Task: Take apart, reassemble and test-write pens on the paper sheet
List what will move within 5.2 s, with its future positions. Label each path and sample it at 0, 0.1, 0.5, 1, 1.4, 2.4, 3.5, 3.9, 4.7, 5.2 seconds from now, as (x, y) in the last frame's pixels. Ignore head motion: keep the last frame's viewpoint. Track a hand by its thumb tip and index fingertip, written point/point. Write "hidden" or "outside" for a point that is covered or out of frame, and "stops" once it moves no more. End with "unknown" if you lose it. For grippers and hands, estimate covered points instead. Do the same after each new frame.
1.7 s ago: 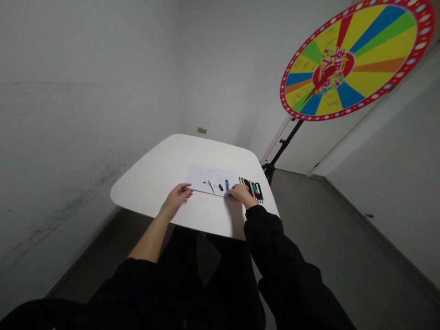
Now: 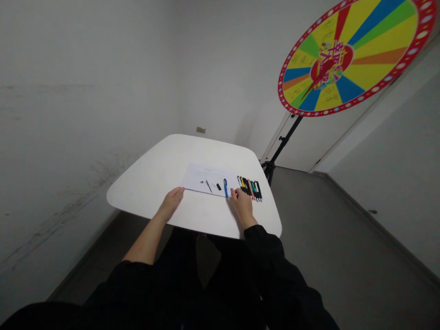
blue pen barrel: (225, 187) (225, 187) (226, 187) (228, 185) (220, 184) (204, 197) (200, 192) stops
left hand: (185, 187)/(180, 197) (185, 187)/(180, 198) (187, 189)/(182, 200) (188, 190)/(182, 200) (188, 190)/(184, 198) (196, 200)/(197, 196) (192, 195)/(192, 191) stops
right hand: (232, 190)/(232, 197) (229, 191)/(230, 196) (226, 195)/(229, 196) (232, 194)/(233, 195) (229, 192)/(228, 192) (217, 199)/(215, 198) (223, 188)/(222, 189) (224, 191)/(221, 190) (223, 193)/(220, 192) (222, 194)/(219, 192)

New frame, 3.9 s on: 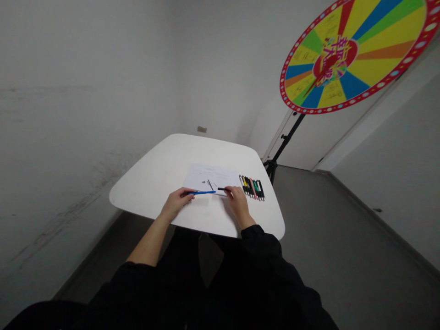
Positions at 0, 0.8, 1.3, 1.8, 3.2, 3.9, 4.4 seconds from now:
black pen grip section: (221, 189) (220, 191) (218, 191) (215, 194) (210, 194) stops
right hand: (226, 191)/(223, 189) (225, 193)/(222, 191) (224, 194)/(221, 192) (220, 195)/(217, 194) (217, 183)/(218, 184) (220, 186)/(218, 188) (222, 190)/(222, 191)

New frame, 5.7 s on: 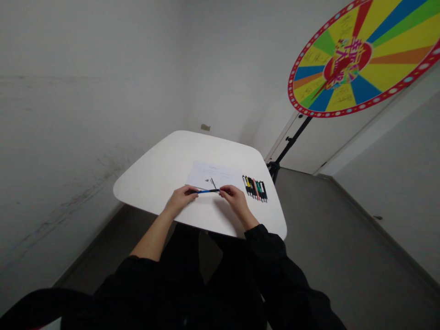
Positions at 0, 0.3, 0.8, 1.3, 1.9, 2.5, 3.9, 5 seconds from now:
black pen grip section: (214, 191) (214, 188) (212, 184) (209, 182) (210, 184) (211, 185) (214, 190) (213, 189)
thin pen ink refill: (213, 182) (213, 182) (213, 182) (213, 182) (215, 182) (223, 181) (221, 188) hidden
right hand: (220, 192)/(220, 190) (220, 191)/(225, 180) (215, 195)/(216, 181) (220, 185)/(219, 186) (218, 188)/(221, 188) (227, 189)/(227, 186) (225, 188)/(221, 188) (220, 189)/(219, 193)

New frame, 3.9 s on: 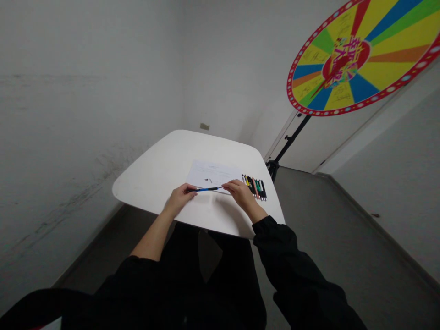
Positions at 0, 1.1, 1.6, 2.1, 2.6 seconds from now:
blue pen barrel: (201, 190) (200, 190) (193, 182) stops
black pen grip section: (213, 189) (212, 189) (205, 177) stops
left hand: (196, 194)/(196, 190) (196, 193)/(195, 190) (190, 187)/(187, 183) stops
right hand: (224, 187)/(221, 187) (219, 188)/(218, 192) (218, 182)/(216, 182) (212, 181)/(212, 183) (215, 182)/(213, 184)

